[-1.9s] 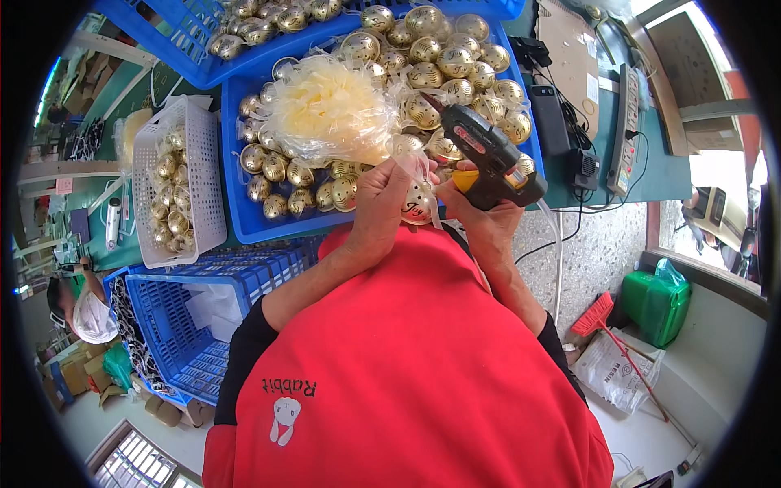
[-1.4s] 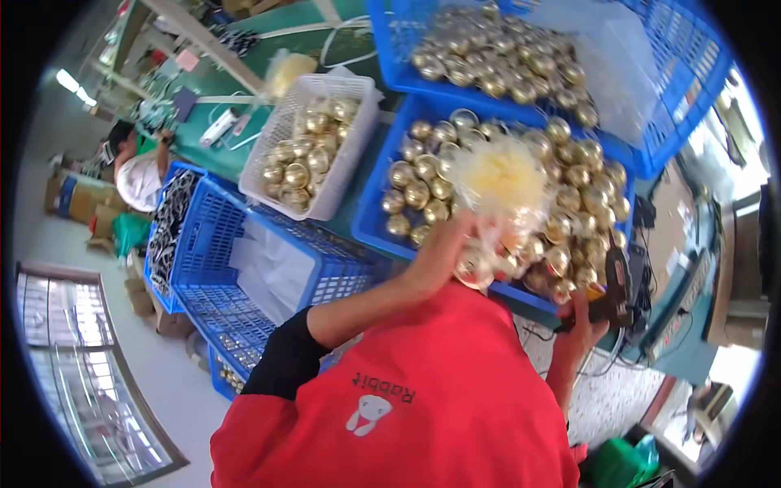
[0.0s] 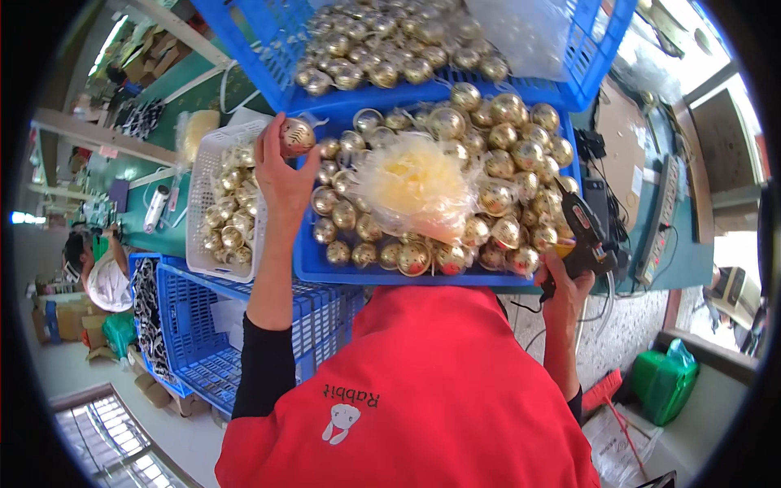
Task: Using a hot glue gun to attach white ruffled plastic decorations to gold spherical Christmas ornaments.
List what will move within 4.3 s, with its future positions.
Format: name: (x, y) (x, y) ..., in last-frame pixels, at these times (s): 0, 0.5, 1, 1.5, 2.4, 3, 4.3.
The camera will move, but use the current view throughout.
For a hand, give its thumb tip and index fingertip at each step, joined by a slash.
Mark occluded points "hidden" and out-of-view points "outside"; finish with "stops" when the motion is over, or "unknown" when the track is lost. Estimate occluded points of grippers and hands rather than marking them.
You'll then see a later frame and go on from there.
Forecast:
black hot glue gun: (588, 242) (579, 184) (582, 187) (596, 196) (577, 197) (567, 281) (548, 276)
gold ball ornament: (295, 137) (463, 211) (489, 243) (494, 259) (489, 276) (481, 259) (480, 252)
left hand: (316, 153)/(287, 119) (468, 242)/(468, 172) (491, 231)/(495, 205) (501, 240)/(504, 229) (499, 262)/(505, 248) (494, 266)/(497, 223) (499, 266)/(492, 209)
right hand: (551, 251)/(558, 240) (537, 214)/(543, 189) (545, 223)/(547, 196) (553, 220)/(562, 198) (535, 219)/(547, 204) (546, 300)/(547, 281) (529, 298)/(529, 295)

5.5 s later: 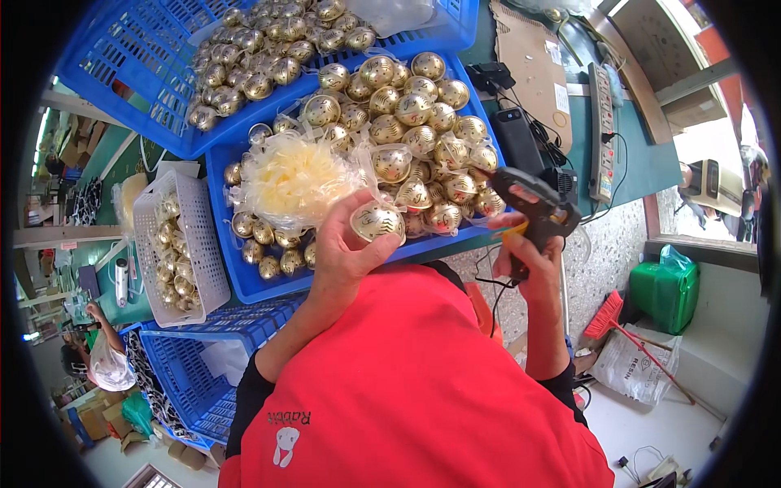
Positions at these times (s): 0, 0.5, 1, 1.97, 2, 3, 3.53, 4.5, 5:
black hot glue gun: (533, 207) (546, 156) (488, 114) (442, 79) (451, 78) (486, 117) (517, 123) (492, 147) (517, 132)
gold ball ornament: (377, 226) (415, 241) (399, 244) (317, 254) (321, 250) (392, 187) (379, 184) (388, 185) (399, 202)
sheer white ribbon bow: hidden hidden hidden hidden hidden (421, 186) (401, 173) (417, 175) (457, 183)
left hand: (392, 238)/(376, 191) (422, 241)/(425, 221) (406, 251)/(400, 221) (323, 263)/(326, 220) (327, 257)/(330, 216) (396, 192)/(401, 163) (380, 179)/(382, 158) (394, 189)/(391, 161) (401, 225)/(407, 177)
right hand: (514, 236)/(504, 222) (520, 177)/(521, 159) (456, 151)/(460, 124) (397, 126)/(406, 98) (406, 127)/(414, 99) (447, 164)/(449, 133) (476, 163)/(485, 134) (447, 188)/(462, 159) (487, 188)/(492, 146)

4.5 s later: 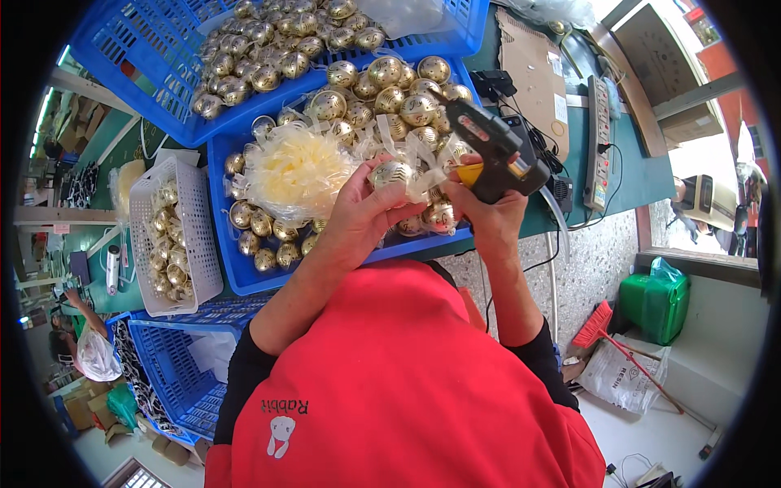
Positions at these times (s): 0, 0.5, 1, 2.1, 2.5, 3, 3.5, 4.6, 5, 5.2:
black hot glue gun: (494, 149) (519, 135) (427, 148) (451, 164) (499, 185) (450, 197) (442, 194) (470, 160) (460, 169) (459, 170)
gold ball ornament: (392, 181) (402, 197) (395, 200) (384, 209) (389, 208) (395, 215) (401, 216) (410, 220) (407, 222) (404, 222)
sheer white ribbon bow: (421, 172) (460, 181) (415, 220) (406, 224) (408, 228) (410, 241) (413, 243) (423, 202) (417, 194) (415, 194)
left hand: (399, 184)/(395, 158) (404, 220)/(410, 175) (399, 202)/(402, 175) (391, 206)/(381, 181) (384, 196)/(387, 182) (396, 199)/(399, 192) (396, 203)/(406, 198) (396, 195)/(412, 195) (402, 192)/(411, 198) (395, 190)/(406, 194)
right hand: (449, 186)/(465, 159) (489, 187)/(495, 148) (436, 202)/(431, 165) (422, 205)/(424, 193) (441, 217)/(465, 182) (409, 234)/(430, 189) (410, 229)/(433, 187) (438, 197)/(447, 177) (428, 204)/(441, 181) (426, 204)/(441, 181)

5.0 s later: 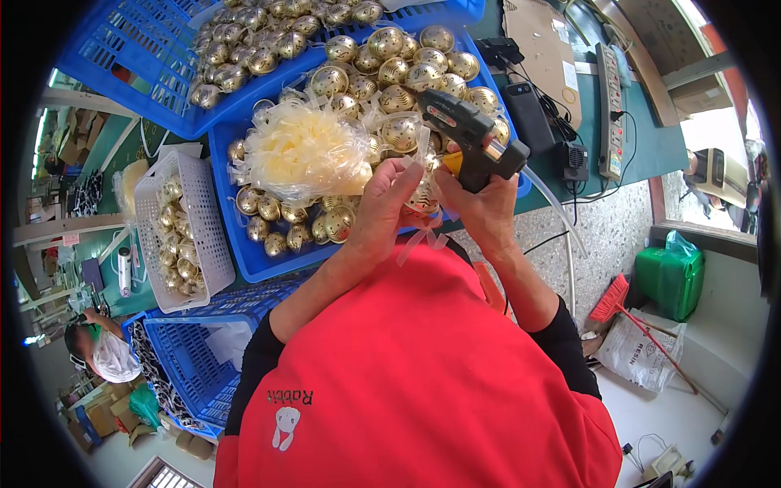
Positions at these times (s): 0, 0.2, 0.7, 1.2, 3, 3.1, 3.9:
black hot glue gun: (471, 137) (470, 138) (470, 138) (468, 150) (475, 159) (474, 157) (496, 169)
gold ball ornament: (419, 195) (415, 195) (411, 195) (411, 196) (416, 166) stops
sheer white ribbon bow: (427, 165) (425, 165) (421, 164) (420, 166) (417, 144) (416, 144) (410, 132)
left hand: (412, 164)/(422, 170) (404, 162)/(416, 166) (400, 165)/(408, 164) (398, 159)/(404, 162) (428, 185)/(409, 137) (429, 186)/(410, 136) (397, 155)/(418, 138)
right hand: (439, 174)/(451, 150) (438, 175)/(452, 151) (432, 177)/(446, 148) (431, 184)/(447, 155) (436, 197)/(451, 164) (435, 197)/(449, 164) (473, 201)/(478, 180)

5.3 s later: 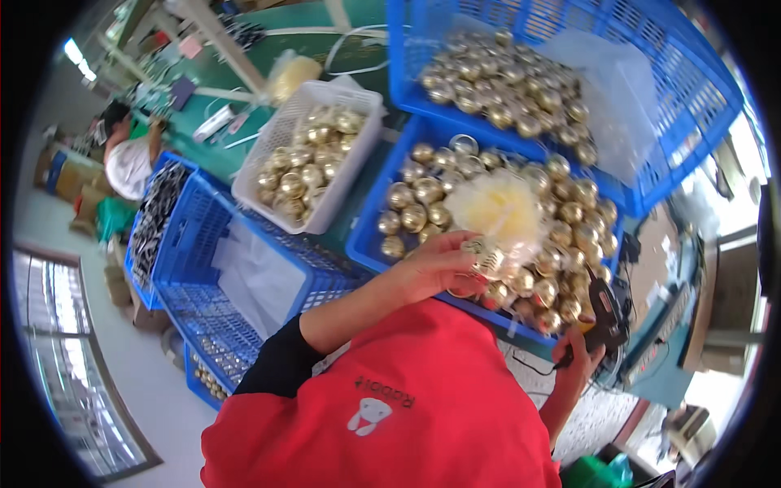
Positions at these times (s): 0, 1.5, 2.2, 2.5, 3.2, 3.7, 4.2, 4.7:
black hot glue gun: (607, 317) (616, 334) (610, 325) (593, 306) (614, 310) (607, 290) (603, 285) (594, 284)
gold ball ornament: hidden (576, 277) (576, 305) (582, 298) (559, 293) (550, 294) (543, 303) (537, 301)
left hand: (465, 252)/(482, 231) (563, 277)/(577, 262) (575, 285)/(576, 281) (570, 314)/(575, 309) (555, 322)/(568, 276) (548, 316)/(560, 275) (548, 321)/(561, 290) (541, 312)/(552, 288)
right hand: (574, 326)/(582, 314) (592, 337)/(596, 330) (591, 327)/(592, 321) (578, 308)/(574, 304) (580, 319)/(592, 308) (571, 307)/(588, 292) (569, 302)/(585, 285) (559, 299)/(578, 281)

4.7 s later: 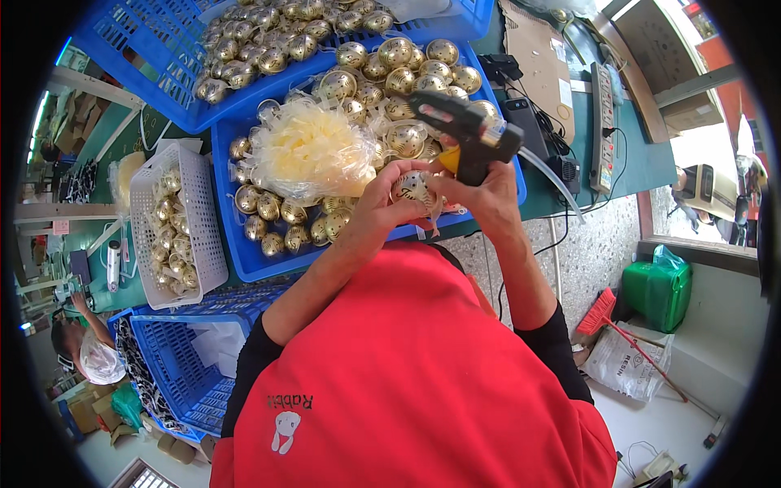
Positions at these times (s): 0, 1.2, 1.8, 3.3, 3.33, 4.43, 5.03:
black hot glue gun: (467, 133) (514, 120) (497, 106) (450, 185) (450, 185) (511, 148) (376, 103)
gold ball ornament: (415, 195) (424, 194) (414, 201) (346, 196) (346, 196) (318, 185) (262, 226)
left hand: (426, 204)/(428, 169) (438, 180)/(436, 176) (430, 193)/(433, 169) (375, 206)/(342, 141) (374, 205)/(342, 141) (353, 198)/(283, 133) (280, 230)/(254, 202)
right hand: (438, 176)/(449, 143) (467, 143)/(480, 126) (452, 129)/(458, 117) (440, 218)/(438, 207) (440, 219)/(439, 210) (491, 179)/(484, 158) (362, 153)/(366, 139)

